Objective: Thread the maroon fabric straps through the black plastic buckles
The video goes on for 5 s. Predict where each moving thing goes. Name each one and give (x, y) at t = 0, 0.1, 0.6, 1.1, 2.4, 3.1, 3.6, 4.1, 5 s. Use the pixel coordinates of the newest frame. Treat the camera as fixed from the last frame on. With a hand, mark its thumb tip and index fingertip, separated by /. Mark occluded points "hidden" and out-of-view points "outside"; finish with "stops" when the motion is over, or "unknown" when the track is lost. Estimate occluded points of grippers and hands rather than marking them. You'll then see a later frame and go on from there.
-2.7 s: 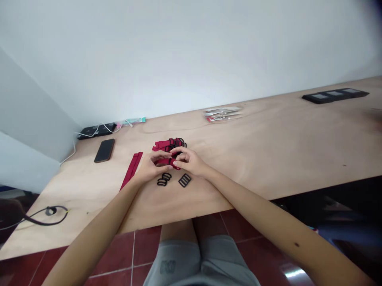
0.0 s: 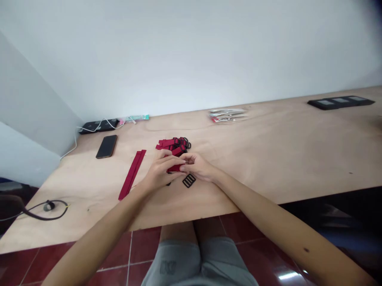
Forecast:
maroon strap with black buckles: (174, 168) (174, 165) (175, 160) (174, 153) (173, 154) (173, 154) hidden hidden hidden
maroon fabric strap: (134, 172) (134, 172) (134, 172) (134, 172) (125, 182) (135, 166) (146, 166) (151, 166) (170, 162)
black plastic buckle: (191, 179) (191, 179) (191, 179) (191, 179) (190, 177) (192, 166) (182, 156) stops
left hand: (186, 172)/(185, 163) (184, 170)/(182, 161) (178, 161)/(181, 155) (176, 146)/(172, 146) (132, 163)/(134, 157) (165, 151)/(165, 155) (175, 157)/(177, 156) (177, 159)/(179, 160) (181, 163)/(182, 153)
right hand: (179, 168)/(178, 164) (179, 167)/(178, 163) (183, 160)/(184, 160) (177, 138)/(178, 141) (189, 183)/(184, 177) (191, 168)/(188, 169) (183, 155)/(182, 153) (183, 156)/(182, 156) (180, 157)/(183, 158)

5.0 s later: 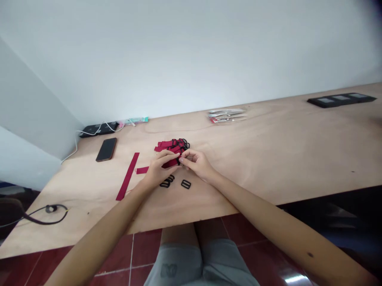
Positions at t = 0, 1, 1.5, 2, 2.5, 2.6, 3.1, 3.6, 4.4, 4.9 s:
maroon fabric strap: (167, 164) (181, 153) (177, 160) (177, 159) (175, 159) (175, 157) (176, 162) (175, 165) (171, 166) (169, 166)
left hand: (179, 165)/(181, 154) (178, 159)/(178, 150) (180, 164)/(181, 155) (178, 163)/(179, 154) (175, 162)/(178, 153) (174, 161)/(175, 146) (179, 165)/(182, 150) (180, 168)/(184, 158) (164, 166)/(171, 167) (173, 166)/(172, 169)
right hand: (179, 158)/(182, 160) (196, 147)/(188, 143) (187, 153)/(186, 151) (184, 156)/(183, 155) (182, 157)/(178, 155) (184, 157)/(178, 153) (180, 167)/(179, 154) (180, 168)/(178, 162) (180, 164)/(178, 166) (180, 166)/(182, 166)

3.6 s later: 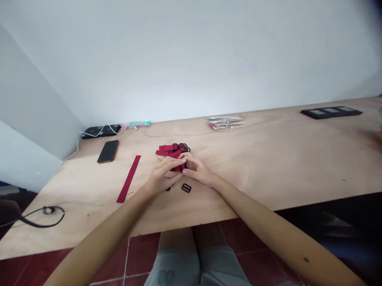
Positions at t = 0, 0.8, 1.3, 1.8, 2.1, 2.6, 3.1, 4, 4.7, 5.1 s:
maroon fabric strap: (178, 168) (172, 169) (169, 169) (165, 167) (164, 166) (164, 165) (163, 163) (168, 162) (171, 166) (171, 168)
black plastic buckle: (171, 181) (171, 181) (171, 181) (171, 181) (170, 182) (173, 174) (180, 165) (184, 157) (181, 163) (180, 164)
left hand: (181, 172)/(186, 162) (165, 169)/(172, 170) (174, 170)/(173, 172) (171, 168)/(171, 169) (170, 166)/(169, 168) (169, 166)/(166, 168) (172, 164)/(169, 161) (172, 166)/(172, 161) (175, 168)/(175, 163) (177, 170)/(178, 162)
right hand: (182, 171)/(180, 165) (181, 168)/(179, 170) (181, 170)/(183, 170) (177, 176)/(179, 176) (173, 184)/(168, 181) (176, 177)/(172, 174) (179, 167)/(180, 164) (186, 158)/(182, 152) (182, 162)/(181, 159) (180, 163)/(185, 167)

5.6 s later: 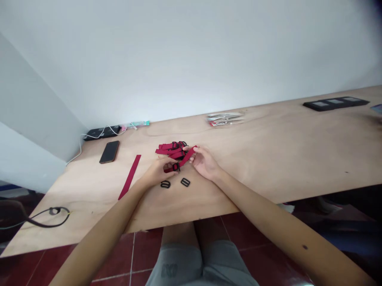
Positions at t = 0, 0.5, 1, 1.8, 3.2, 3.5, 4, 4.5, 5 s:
maroon fabric strap: (181, 163) (178, 164) (177, 162) (176, 161) (174, 161) (174, 162) (172, 161) (172, 164) (173, 165)
left hand: (178, 173)/(178, 164) (176, 170)/(177, 162) (178, 167)/(175, 158) (178, 167)/(175, 158) (178, 165)/(177, 157) (180, 166)/(178, 155) (179, 165)/(176, 155) (180, 169)/(178, 161) (180, 169)/(179, 159)
right hand: (192, 148)/(193, 151) (183, 157)/(184, 154) (179, 162)/(179, 156) (179, 160)/(177, 154) (182, 157)/(183, 157) (182, 156)/(180, 155) (179, 162)/(178, 157) stops

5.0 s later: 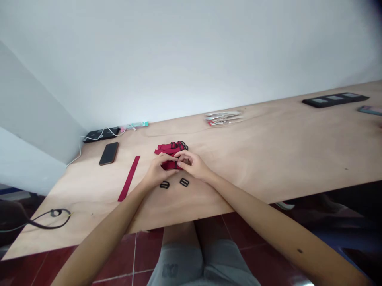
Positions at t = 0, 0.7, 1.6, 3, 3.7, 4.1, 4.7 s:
maroon fabric strap: (171, 165) (170, 160) (172, 156) (172, 157) (170, 160) stops
maroon fabric strap: (129, 179) (129, 179) (129, 179) (129, 179) (126, 181) (134, 177) (139, 177)
black plastic buckle: (178, 163) (177, 159) (182, 157) (183, 154) (181, 158) (181, 158) hidden
black plastic buckle: (184, 182) (184, 182) (184, 182) (184, 182) (183, 182) (185, 177) (174, 169)
left hand: (179, 169)/(177, 160) (178, 165)/(173, 157) (167, 152)/(165, 157) (167, 154)/(163, 161) (135, 168)/(137, 164) (145, 174)/(151, 169) (159, 171)/(166, 166)
right hand: (177, 163)/(175, 157) (179, 160)/(177, 153) (178, 161)/(177, 153) (179, 151)/(178, 150) (183, 186)/(180, 183) (184, 176)/(179, 178) (175, 167)/(170, 167)

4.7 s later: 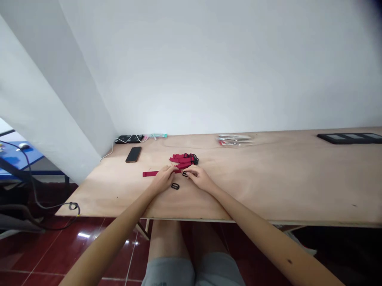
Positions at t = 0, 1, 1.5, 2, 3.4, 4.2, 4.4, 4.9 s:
maroon fabric strap: (159, 172) (164, 172) (165, 170) (165, 169) (185, 164) (185, 165) stops
black plastic buckle: (186, 174) (186, 171) (188, 170) (186, 168) (181, 167) (181, 166) (181, 166) (183, 169)
left hand: (173, 173)/(179, 171) (183, 169)/(184, 170) (184, 169)/(185, 170) (184, 168)/(184, 165) (184, 170)/(182, 165) (183, 170)/(182, 163) (183, 171)/(182, 163) (185, 174)/(185, 166)
right hand: (187, 172)/(183, 172) (187, 170)/(186, 167) (188, 168)/(189, 167) (186, 168)/(187, 170) (191, 164)/(191, 163) (191, 166)/(188, 163) (191, 167)/(188, 165) (189, 167)/(186, 165)

